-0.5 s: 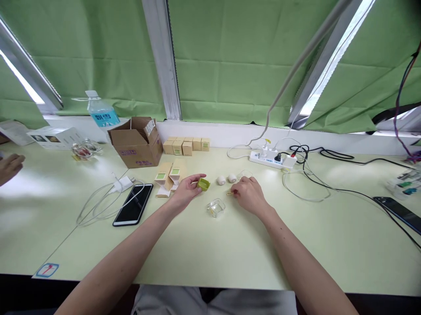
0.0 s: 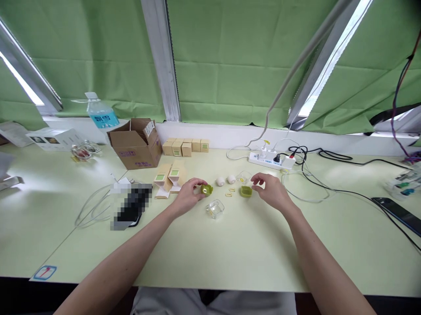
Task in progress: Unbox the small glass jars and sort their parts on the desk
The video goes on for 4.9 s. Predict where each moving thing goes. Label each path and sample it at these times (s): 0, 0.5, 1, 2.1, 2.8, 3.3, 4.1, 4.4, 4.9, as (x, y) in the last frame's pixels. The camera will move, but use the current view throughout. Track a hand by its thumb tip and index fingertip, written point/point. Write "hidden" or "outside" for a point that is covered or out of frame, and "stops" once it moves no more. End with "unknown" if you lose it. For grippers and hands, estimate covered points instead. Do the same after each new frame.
green plastic jar base: (207, 189) (206, 191) (212, 198) stops
small kraft box with green label: (187, 149) (187, 149) (187, 149) (187, 149) (200, 154) (209, 184) (215, 192) (215, 192) (223, 187)
left hand: (206, 195)/(208, 186) (204, 197)/(203, 190) (206, 207)/(212, 191) (186, 157)/(187, 149) (200, 155)/(195, 145) (210, 180)/(200, 178) (208, 185)/(211, 180) (206, 182)/(210, 179) (193, 186)/(212, 185)
right hand: (255, 185)/(252, 183) (219, 223)/(217, 207) (218, 218)/(225, 208) (235, 220)/(235, 213) (243, 206)/(242, 204) (203, 198)/(208, 173) (212, 197)/(211, 180) (212, 197)/(213, 180) (218, 192)/(220, 177)

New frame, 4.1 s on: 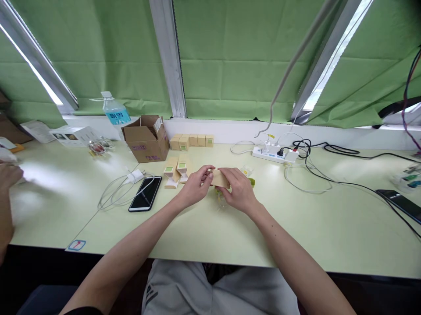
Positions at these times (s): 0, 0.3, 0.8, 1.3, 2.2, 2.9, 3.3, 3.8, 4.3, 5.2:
small kraft box with green label: (220, 179) (220, 179) (227, 174) (224, 176) (222, 177) (204, 193) (211, 178) (217, 171) (222, 166) (209, 168)
green plastic jar base: hidden hidden hidden hidden (193, 158) (190, 160) (184, 166) (197, 177) (189, 170) (193, 179)
small clear glass jar: hidden hidden hidden hidden hidden hidden hidden (206, 175) (204, 167) (205, 198)
pinkish white round insert: hidden hidden hidden hidden (199, 161) (197, 161) (187, 170) hidden hidden hidden
left hand: (213, 174)/(216, 170) (211, 171)/(216, 169) (200, 175)/(217, 174) (211, 177)/(212, 184) (188, 158)/(186, 159) (189, 159)/(186, 159) (185, 162)/(184, 161) (210, 176)/(211, 176) (201, 170)/(201, 173) (194, 198)/(194, 206)
right hand: (217, 185)/(216, 170) (217, 185)/(218, 170) (223, 181)/(224, 166) (222, 183)/(220, 168) (221, 185)/(224, 171) (217, 199)/(208, 184) (220, 174)/(210, 176) (227, 176)/(213, 167) (233, 171)/(229, 160) (210, 174)/(216, 168)

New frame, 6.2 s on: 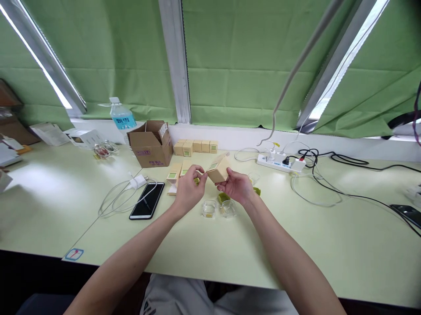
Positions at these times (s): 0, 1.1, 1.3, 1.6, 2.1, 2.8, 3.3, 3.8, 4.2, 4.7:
small kraft box with green label: (218, 171) (218, 171) (218, 171) (226, 167) (226, 169) (217, 170) (213, 171) (216, 169) (223, 166) (223, 169)
green plastic jar base: (197, 180) (200, 192) (201, 192) (204, 185) (208, 190) (208, 196) stops
left hand: (208, 174)/(204, 173) (211, 175)/(208, 176) (213, 178)/(207, 174) (211, 185)/(207, 176) (216, 194)/(217, 183) (211, 182)/(207, 173) (203, 186)/(203, 169) (216, 181)/(210, 164) (214, 186)/(210, 165) (208, 180)/(208, 172)
right hand: (226, 169)/(219, 170) (225, 176)/(220, 169) (222, 176)/(218, 168) (224, 169)/(230, 165) (224, 169)/(228, 167) (217, 174)/(220, 168) (212, 176)/(218, 169) (216, 172)/(220, 167) (230, 164)/(224, 164) (227, 165)/(222, 165)

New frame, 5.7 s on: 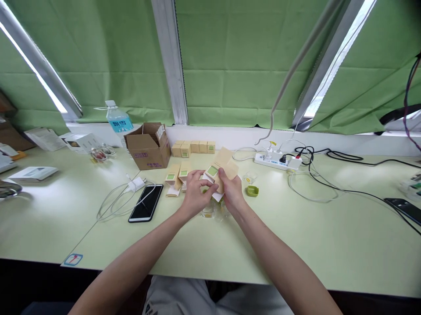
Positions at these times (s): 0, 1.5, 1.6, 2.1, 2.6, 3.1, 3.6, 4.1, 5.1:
small kraft box with green label: (218, 171) (169, 163) (174, 162) (176, 168) (179, 173) (184, 163) (180, 164) (177, 166) (175, 171)
left hand: (217, 185)/(216, 189) (163, 163)/(158, 159) (168, 162)/(163, 160) (172, 174)/(170, 169) (176, 176)/(172, 173) (180, 168)/(178, 174) (172, 164)/(173, 169) (175, 177)/(175, 164) (185, 184)/(183, 174)
right hand: (219, 167)/(219, 166) (222, 187)/(221, 181) (222, 187)/(221, 182) (205, 188)/(194, 180) (184, 173)/(196, 170) (189, 166)/(192, 166) unknown

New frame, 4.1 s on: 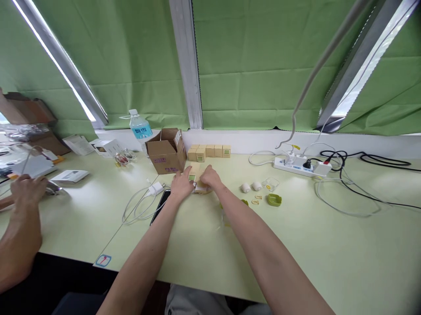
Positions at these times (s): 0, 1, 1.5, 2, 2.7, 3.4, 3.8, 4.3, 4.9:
small kraft box with green label: (195, 172) (195, 178) (208, 175) (216, 181) stops
green plastic jar base: (225, 204) (225, 204) (225, 204) (228, 204) (230, 191) (235, 198) (234, 204) (238, 196) (236, 199)
pinkish white round insert: hidden hidden hidden hidden (234, 193) (239, 198) (238, 204) (242, 198) (237, 198)
opened kraft box with green label: (201, 187) (203, 184) (209, 185) (222, 180) stops
left hand: (192, 182)/(191, 168) (202, 189)/(199, 179) (202, 181)/(202, 165) (227, 208)/(235, 199) (233, 190)/(235, 184) (235, 186)/(241, 200) (236, 185)/(241, 205) (242, 203)/(244, 187) (237, 201)/(245, 202)
right hand: (201, 181)/(207, 171) (252, 199)/(247, 193) (253, 204)/(248, 197) (253, 203)/(248, 195) (237, 201)/(237, 189) (249, 204)/(245, 200) (245, 207)/(236, 195) (245, 203)/(240, 192) (243, 203)/(237, 194)

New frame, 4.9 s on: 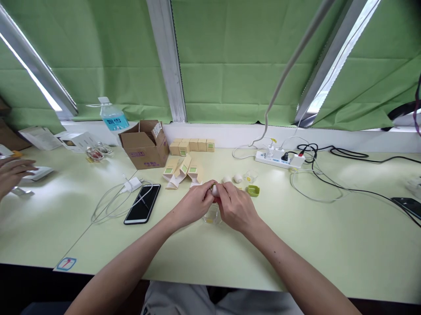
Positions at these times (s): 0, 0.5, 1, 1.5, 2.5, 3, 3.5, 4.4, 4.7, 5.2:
green plastic jar base: (212, 191) (215, 186) (204, 177) (205, 179) (211, 188) (212, 190) (207, 185) (208, 191) (208, 198) (207, 201)
pinkish white round insert: (215, 190) (226, 179) (229, 180) hidden hidden hidden (217, 185) stops
small yellow ring: hidden hidden hidden hidden hidden hidden (233, 180) (237, 195) stops
left hand: (214, 192)/(221, 193) (220, 193)/(220, 180) (207, 185)/(206, 171) (206, 187)/(206, 173) (215, 197)/(218, 184) (215, 198)/(216, 194) (207, 191)/(211, 180) (203, 195)/(214, 188) (207, 205)/(211, 194) (206, 207)/(207, 198)
right hand: (219, 194)/(214, 186) (224, 184)/(225, 176) (230, 184)/(230, 177) (214, 185)/(220, 180) (216, 188)/(212, 192) (217, 188)/(214, 191) (236, 180)/(236, 183) (249, 195)/(244, 201) (253, 190)/(247, 193) (241, 203)/(237, 198)

